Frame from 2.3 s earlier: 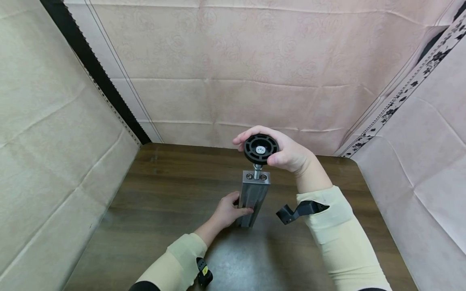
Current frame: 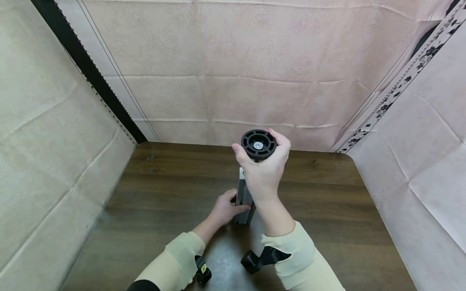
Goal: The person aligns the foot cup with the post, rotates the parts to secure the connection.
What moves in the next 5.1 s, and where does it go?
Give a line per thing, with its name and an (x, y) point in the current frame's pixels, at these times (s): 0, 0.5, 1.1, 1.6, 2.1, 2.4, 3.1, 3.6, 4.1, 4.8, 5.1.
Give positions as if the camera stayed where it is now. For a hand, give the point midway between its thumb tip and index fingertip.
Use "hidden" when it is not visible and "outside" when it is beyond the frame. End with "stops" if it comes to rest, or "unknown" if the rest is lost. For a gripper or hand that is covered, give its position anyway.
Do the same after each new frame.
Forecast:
right hand: (251, 138) (266, 128) (251, 133) (250, 143) (247, 143) (246, 140) (248, 135) (260, 129) (256, 132) (250, 143) (250, 145)

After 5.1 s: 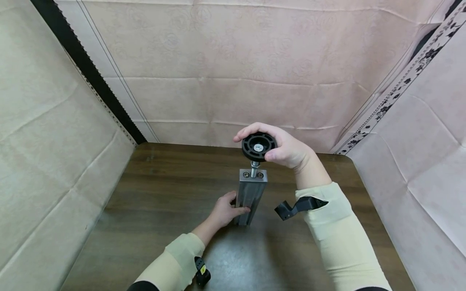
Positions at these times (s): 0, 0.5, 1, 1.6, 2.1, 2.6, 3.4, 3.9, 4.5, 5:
right hand: (250, 147) (252, 147) (253, 147) (249, 140) (251, 139) (256, 140) (264, 129) (252, 135) (252, 148) (252, 150)

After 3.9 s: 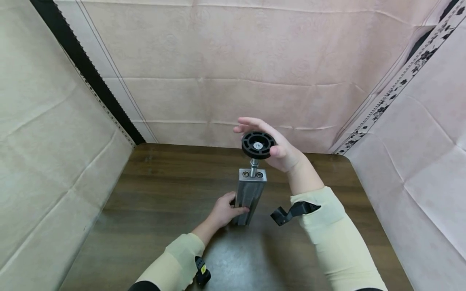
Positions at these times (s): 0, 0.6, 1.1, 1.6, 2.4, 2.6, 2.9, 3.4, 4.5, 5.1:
right hand: (252, 134) (252, 148) (252, 149) (253, 149) (250, 143) (249, 143) (250, 143) (254, 142) (256, 143) (254, 147)

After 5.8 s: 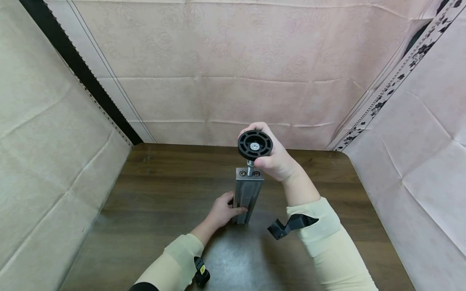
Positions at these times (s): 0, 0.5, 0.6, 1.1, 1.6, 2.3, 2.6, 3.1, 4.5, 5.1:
right hand: (250, 145) (247, 143) (247, 143) (246, 143) (258, 140) (249, 135) (246, 144) (250, 148) (243, 142) (245, 144)

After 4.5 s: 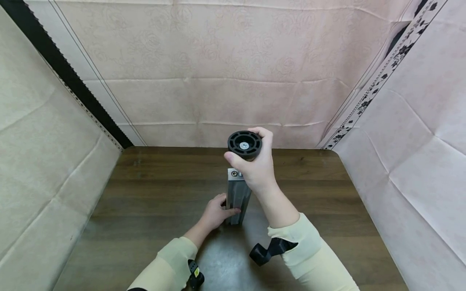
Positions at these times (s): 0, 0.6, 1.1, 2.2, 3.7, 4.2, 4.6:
right hand: (236, 141) (238, 143) (254, 135) (237, 145) (237, 139) (238, 140) (249, 134)

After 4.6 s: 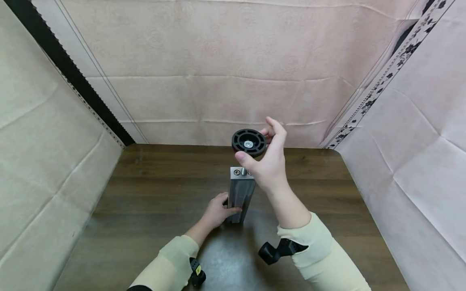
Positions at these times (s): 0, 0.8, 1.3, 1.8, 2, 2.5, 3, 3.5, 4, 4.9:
right hand: (252, 134) (245, 133) (241, 143) (242, 145) (242, 144) (239, 140) (238, 138) (239, 139) (239, 139) (261, 129)

